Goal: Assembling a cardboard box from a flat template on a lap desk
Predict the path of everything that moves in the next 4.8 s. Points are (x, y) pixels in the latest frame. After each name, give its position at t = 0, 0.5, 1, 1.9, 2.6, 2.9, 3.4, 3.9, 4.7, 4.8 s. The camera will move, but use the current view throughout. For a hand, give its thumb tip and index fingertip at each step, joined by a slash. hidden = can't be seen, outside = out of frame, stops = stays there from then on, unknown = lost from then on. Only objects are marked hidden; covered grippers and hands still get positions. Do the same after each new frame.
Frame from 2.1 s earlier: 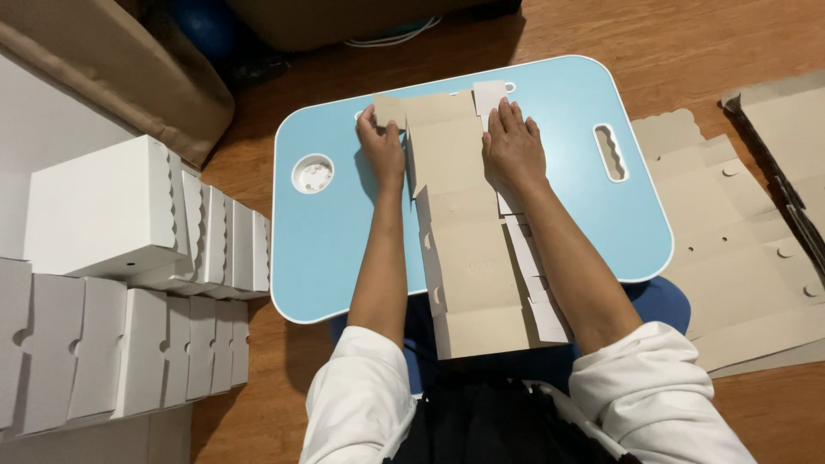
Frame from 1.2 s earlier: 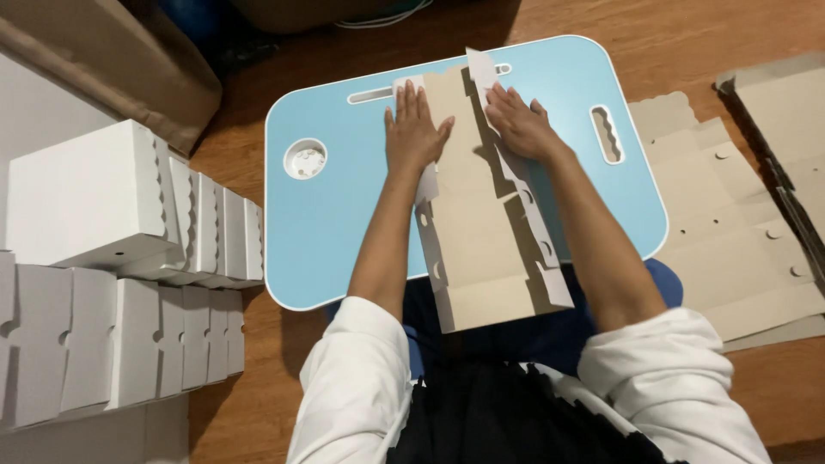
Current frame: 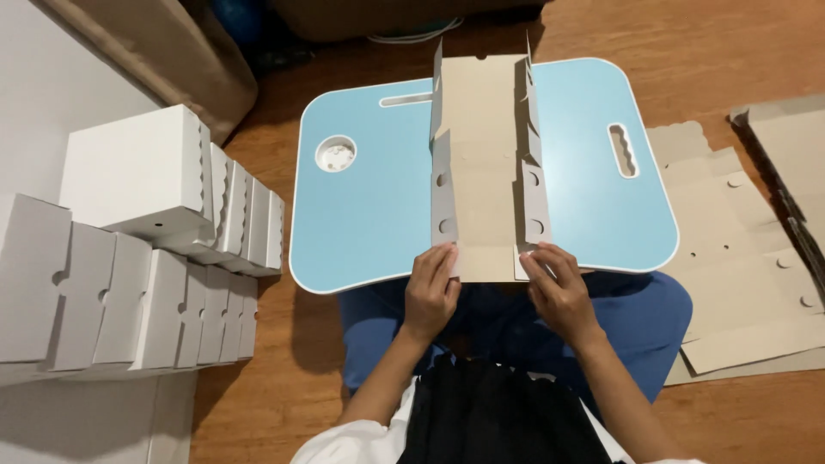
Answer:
white and brown cardboard box template: (485, 168) (472, 170) (474, 162) (478, 153) (462, 161) (463, 157) (463, 148) (469, 140) stops
left hand: (453, 270)/(457, 249) (445, 239)/(441, 245) (430, 223)/(436, 220) (553, 240)/(540, 213) (547, 223)/(534, 213) (534, 209)/(524, 219) (534, 209)/(518, 202) (520, 206)/(513, 204) (512, 203)/(514, 190) (518, 207)/(519, 191)
right hand: (529, 271)/(520, 256) (520, 268)/(532, 246) (542, 241)/(545, 233) (551, 191)/(550, 217) (544, 194)/(540, 200) (548, 205)/(546, 198) (532, 210)/(544, 185) (520, 204)/(538, 185) stops

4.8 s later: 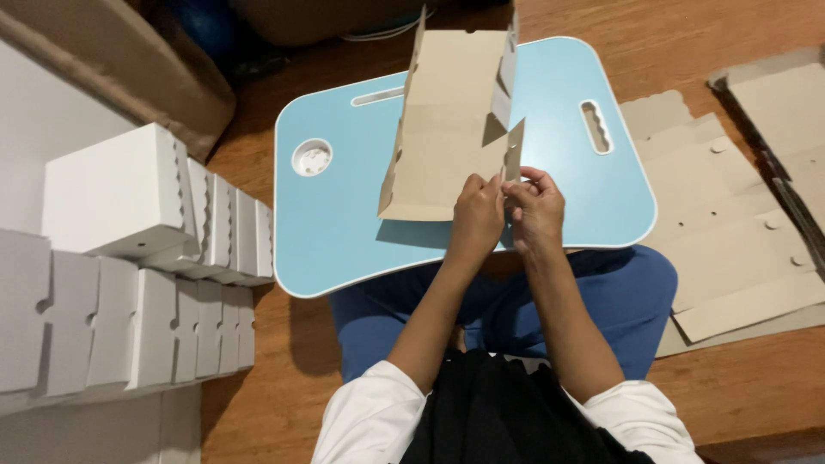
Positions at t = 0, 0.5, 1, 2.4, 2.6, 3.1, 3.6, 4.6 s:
white and brown cardboard box template: (449, 126) (452, 124) (461, 123) (478, 132) (479, 129) (486, 123) (489, 121) (488, 116)
left hand: (501, 192)/(500, 176) (504, 202)/(500, 180) (514, 201)/(516, 150) (449, 183)/(431, 162) (438, 199)/(426, 169) (454, 196)/(441, 168) (459, 195)/(446, 169) (464, 190)/(449, 170)
right hand: (504, 184)/(519, 170) (511, 182)/(519, 178) (519, 177)/(519, 176) (451, 226)/(456, 200) (460, 213)/(460, 184) (484, 196)/(480, 177) (482, 195)/(480, 180) (471, 186)/(466, 189)

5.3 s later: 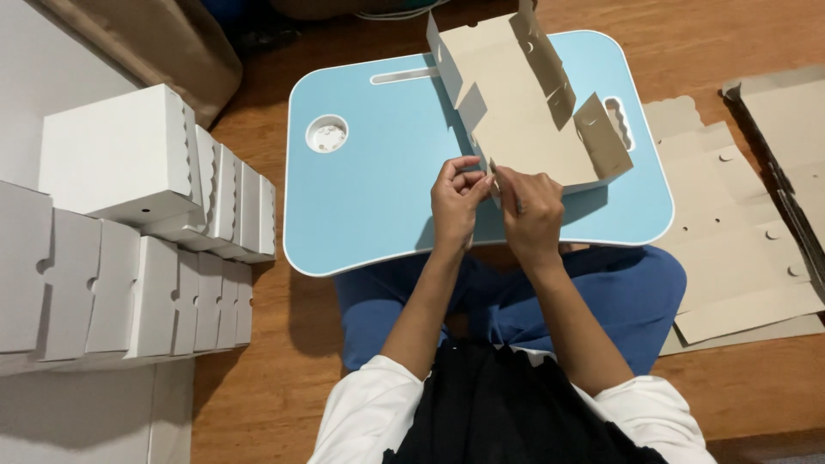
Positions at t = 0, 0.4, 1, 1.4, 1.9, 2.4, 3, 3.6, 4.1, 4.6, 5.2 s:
white and brown cardboard box template: (523, 108) (508, 110) (512, 124) (495, 114) (490, 117) (484, 121) (479, 122) (478, 122) (482, 120) stops
left hand: (493, 176)/(479, 159) (482, 179)/(475, 176) (507, 90)/(503, 82) (551, 84)/(543, 85) (551, 129)/(548, 122) (538, 127)/(542, 130) (527, 137)/(536, 120) (546, 136)/(546, 127) (552, 135)/(546, 128) (543, 142)/(544, 131) (544, 144)/(545, 135)
right hand: (501, 176)/(495, 170) (483, 195)/(477, 174) (583, 135)/(591, 125) (570, 138)/(573, 133) (550, 138)/(552, 135) (560, 140)/(564, 144) (550, 141)/(553, 146) (551, 142)/(553, 147) (552, 137)/(557, 143) (550, 139)/(554, 147) (556, 132)/(555, 139)

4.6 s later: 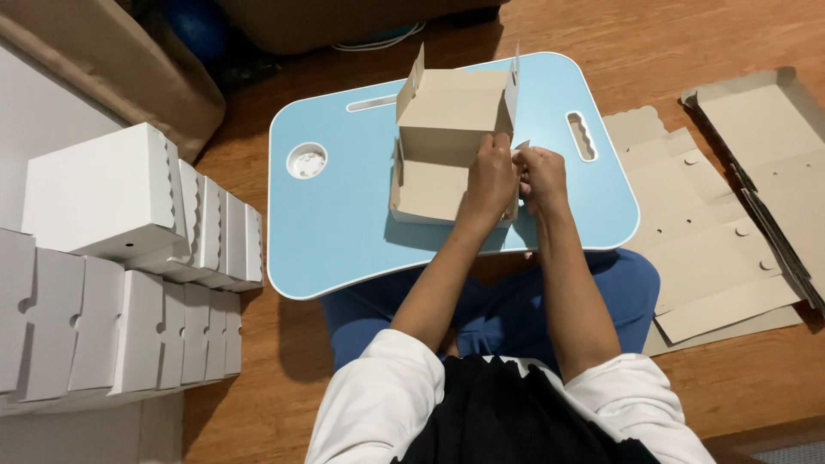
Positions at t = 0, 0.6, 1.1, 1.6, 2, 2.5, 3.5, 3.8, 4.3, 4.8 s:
white and brown cardboard box template: (451, 142) (452, 140) (455, 144) (457, 144) (455, 153) (454, 149) (481, 162) stops
left hand: (508, 161)/(507, 150) (510, 163)/(509, 155) (525, 162)/(519, 163) (496, 155)/(500, 117) (381, 150)/(379, 137) (405, 161)/(397, 173) (433, 191)/(417, 187) (431, 196)/(418, 180) (433, 195)/(422, 183) (435, 190)/(422, 184)
right hand: (515, 157)/(519, 165) (520, 151)/(520, 158) (521, 146)/(522, 136) (517, 155)/(522, 141) (515, 154)/(516, 143) (425, 141)/(429, 143) (453, 189)/(452, 184) stops

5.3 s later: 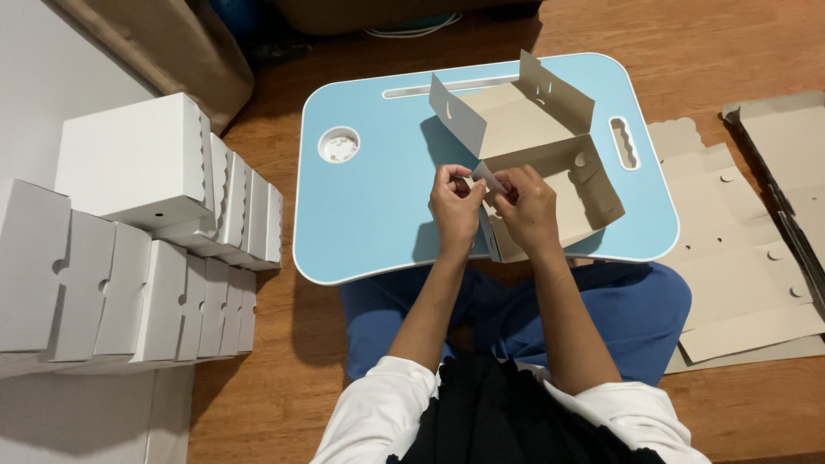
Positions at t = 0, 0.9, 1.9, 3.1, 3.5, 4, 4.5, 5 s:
white and brown cardboard box template: (528, 157) (524, 156) (516, 156) (515, 149) (496, 178) (479, 186) (476, 177) (475, 164)
left hand: (482, 183)/(469, 176) (484, 176)/(468, 176) (460, 177)/(448, 163) (453, 138)/(440, 114) (560, 224)/(527, 174) (559, 185)/(526, 191) (524, 167)/(517, 174) (534, 169)/(534, 170)
right hand: (501, 191)/(497, 176) (493, 185)/(493, 181) (511, 180)/(504, 162) (559, 149)/(591, 107) (542, 180)/(575, 144) (547, 184)/(541, 178) (548, 153)/(552, 152) (538, 175)/(541, 172)

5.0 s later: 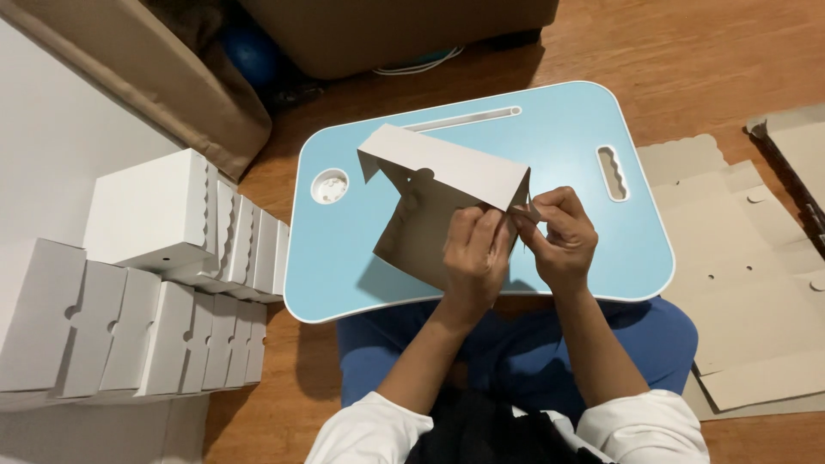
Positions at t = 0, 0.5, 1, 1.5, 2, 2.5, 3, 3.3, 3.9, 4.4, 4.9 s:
white and brown cardboard box template: (449, 206) (448, 211) (446, 209) (452, 219) (467, 214) (495, 212) (513, 231) (505, 226) (495, 223) (487, 215) (494, 208)
left hand: (503, 211)/(502, 213) (510, 222)/(513, 219) (511, 222)/(510, 215) (515, 229)/(520, 219) (535, 246)/(551, 205) (421, 213)/(392, 176) (438, 233)/(410, 198) (438, 244)/(406, 208) (423, 250)/(405, 222) (419, 246)/(422, 239) (429, 250)/(428, 242)
right hand: (516, 213)/(519, 210) (519, 216)/(521, 213) (524, 217)/(529, 211) (526, 220)/(535, 221) (545, 201)/(554, 199) (583, 184)/(590, 173) (433, 236)/(454, 224) (454, 235)/(459, 239) (455, 243)/(458, 239) (477, 218)/(476, 216) (500, 237)/(504, 229)

